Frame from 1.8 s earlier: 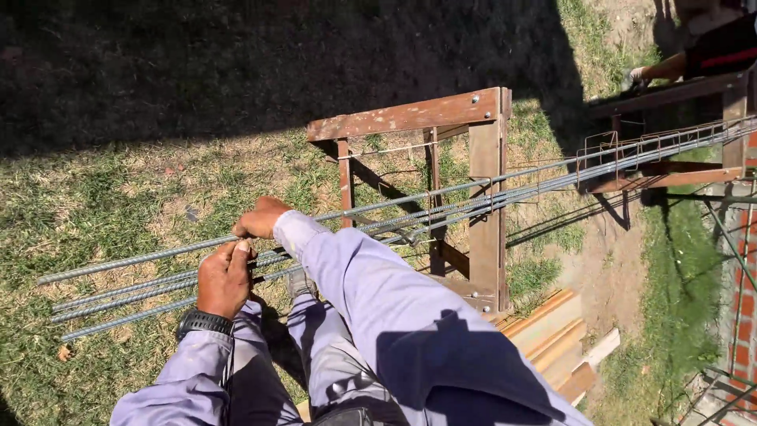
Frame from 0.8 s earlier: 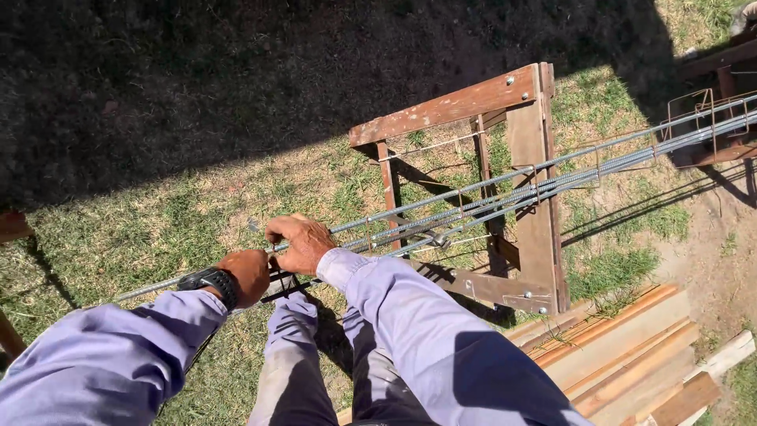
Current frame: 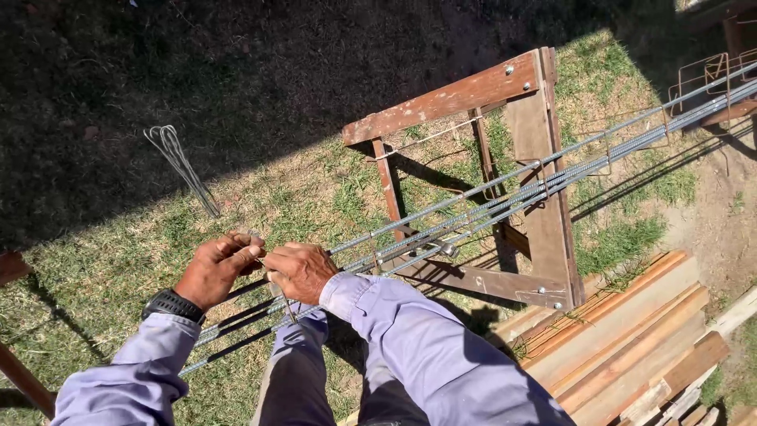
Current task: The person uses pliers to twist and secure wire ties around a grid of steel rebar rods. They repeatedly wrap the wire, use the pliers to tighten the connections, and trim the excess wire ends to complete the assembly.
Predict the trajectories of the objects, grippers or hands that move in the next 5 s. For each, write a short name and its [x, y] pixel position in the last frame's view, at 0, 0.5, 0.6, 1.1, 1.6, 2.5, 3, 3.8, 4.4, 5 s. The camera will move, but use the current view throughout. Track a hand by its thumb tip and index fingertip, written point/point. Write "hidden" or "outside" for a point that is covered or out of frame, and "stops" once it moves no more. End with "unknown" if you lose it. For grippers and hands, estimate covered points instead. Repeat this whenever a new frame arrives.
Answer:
long steel pliers: [433, 245] [433, 245] [433, 245] [433, 245] [433, 245] [433, 245] [433, 245] [440, 253] [456, 252] [360, 186]
bundle of tie wires: [192, 180] [297, 180] [309, 183] [310, 178] [312, 223] [315, 296] [214, 299] [188, 314] [173, 274] [191, 253]
left hand: [256, 249]/[265, 246] [284, 238]/[286, 242] [278, 239]/[285, 236] [246, 208]/[264, 232] [245, 276]/[243, 259] [277, 259]/[264, 263] [268, 260]/[264, 254] [271, 264]/[268, 263] [279, 270]/[279, 273] [242, 256]/[249, 282]
right hand: [273, 275]/[278, 272] [274, 266]/[277, 276] [277, 261]/[272, 273] [267, 264]/[271, 264] [270, 250]/[269, 254] [258, 264]/[274, 253] [458, 249]/[463, 224] [455, 280]/[457, 264] [453, 264]/[455, 249] [371, 212]/[389, 208]

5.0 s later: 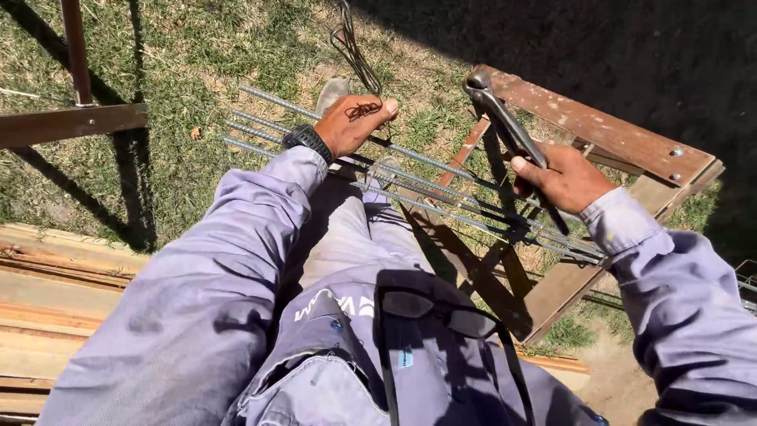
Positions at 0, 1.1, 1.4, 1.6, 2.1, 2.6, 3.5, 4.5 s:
long steel pliers: [511, 133] [450, 91] [445, 90] [445, 84] [476, 107] [495, 106] [449, 65] [470, 49]
bundle of tie wires: [358, 65] [369, 73] [375, 72] [378, 70] [413, 54] [503, 71] [463, 56] hidden
left hand: [396, 105]/[372, 128] [384, 100]/[398, 124] [387, 102]/[385, 129] [388, 104]/[376, 129] [418, 109]/[418, 58] [503, 132]/[476, 82] [473, 85]/[450, 90] [479, 61]/[470, 60]
right hand: [515, 163]/[520, 171] [461, 78]/[436, 68] [444, 75]/[429, 65] [440, 61]/[457, 50] [514, 85]/[539, 86] [519, 116]/[539, 96] [480, 5]/[474, 12] [498, 35]/[507, 40]

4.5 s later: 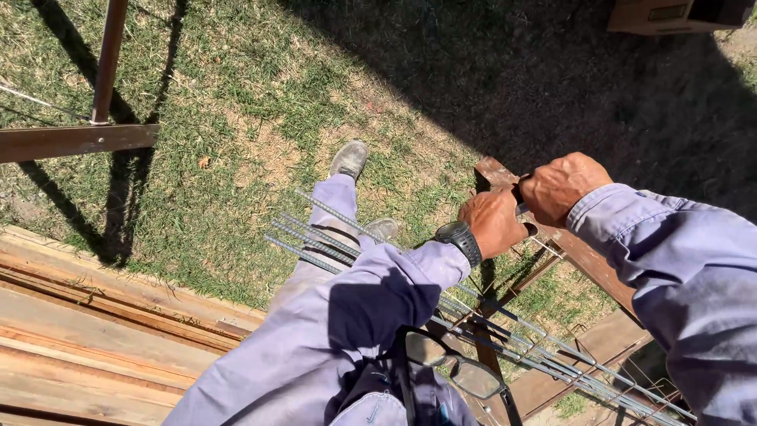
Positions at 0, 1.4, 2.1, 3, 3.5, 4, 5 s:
long steel pliers: [518, 204] [535, 250] [513, 380] outside outside outside outside
bundle of tie wires: hidden [535, 233] outside outside outside outside outside
left hand: [528, 225]/[518, 217] [549, 275]/[533, 232] [516, 396]/[501, 386] outside outside outside outside
right hand: [542, 194]/[549, 201] [539, 274]/[559, 263] outside/[495, 417] outside outside outside outside

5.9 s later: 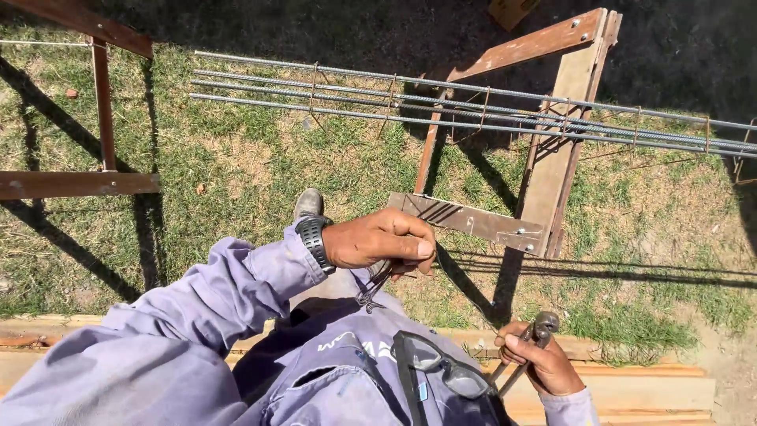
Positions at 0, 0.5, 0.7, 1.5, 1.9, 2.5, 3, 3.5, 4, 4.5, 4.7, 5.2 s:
long steel pliers: [526, 349] [524, 353] [510, 360] [506, 362] [505, 352] [480, 327] [515, 303] [600, 193] [572, 127] [557, 128] [531, 132] [516, 123]
bundle of tie wires: [378, 279] [379, 279] [380, 281] [382, 285] [362, 274] [328, 277] [322, 201] [298, 173] [328, 136] [367, 164] [372, 165] [380, 160]
left hand: [429, 251]/[425, 270] [375, 281]/[398, 271] [375, 287]/[373, 286] [376, 285]/[366, 271] [353, 275]/[341, 264] [375, 273]/[351, 271] [354, 196]/[325, 210] [323, 164]/[311, 174] [347, 126]/[341, 137] [356, 112]/[352, 121] [361, 107]/[354, 117] [391, 125]/[379, 116]
right hand: [509, 339]/[501, 334] [506, 359]/[499, 361] [496, 365]/[489, 366] [490, 359]/[488, 361] [491, 349]/[490, 353] [472, 327]/[472, 334] [507, 277]/[493, 279] [625, 181]/[613, 184] [578, 119]/[579, 120] [570, 129]/[577, 117] [549, 128]/[548, 110] [468, 104]/[465, 93]

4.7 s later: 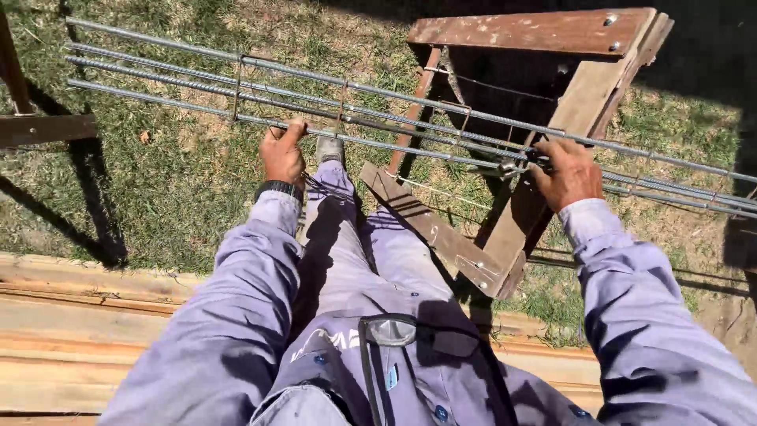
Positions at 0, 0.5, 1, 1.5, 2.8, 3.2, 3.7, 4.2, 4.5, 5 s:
long steel pliers: [511, 166] [490, 160] stops
bundle of tie wires: [315, 185] [326, 178] [324, 178] [326, 179] [314, 207] [324, 183] [308, 173] [315, 195] [314, 199] [339, 183]
left hand: [304, 111]/[297, 119] [342, 138]/[330, 119] [344, 145]/[339, 126] [344, 140]/[343, 123] [309, 193]/[311, 186] [323, 164]/[329, 159] [309, 166]/[314, 162] [321, 188]/[325, 183] [317, 191]/[321, 186] [341, 155]/[345, 156]
right hand: [534, 164]/[538, 142] [434, 138]/[432, 126] [334, 141]/[344, 63] [343, 136]/[352, 64] [357, 142]/[359, 131] [369, 123]/[372, 112] [385, 120]/[398, 119] [383, 121]/[398, 121] [386, 131]/[397, 130] [340, 134]/[346, 133]

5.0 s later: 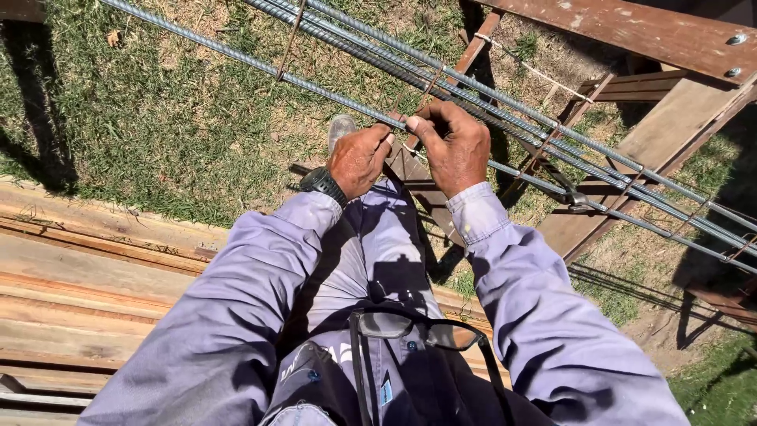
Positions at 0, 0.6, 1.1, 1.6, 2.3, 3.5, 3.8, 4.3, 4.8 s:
bundle of tie wires: [381, 168] [381, 167] [359, 175] [334, 136] [349, 161] [337, 164] [331, 164] [326, 165] [320, 167]
left hand: [392, 137]/[393, 138] [403, 135]/[392, 146] [403, 136]/[388, 148] [411, 142]/[395, 137] [400, 139]/[373, 149] [403, 133]/[379, 149] [403, 135]/[381, 148] [404, 143]/[383, 152] [399, 144]/[380, 155]
right hand: [411, 118]/[419, 118] [415, 117]/[424, 104] [405, 154]/[404, 153] [416, 143]/[415, 145] [427, 115]/[425, 140] [415, 121]/[417, 126] [422, 125]/[419, 134] [422, 114]/[417, 114] [400, 159]/[402, 143]

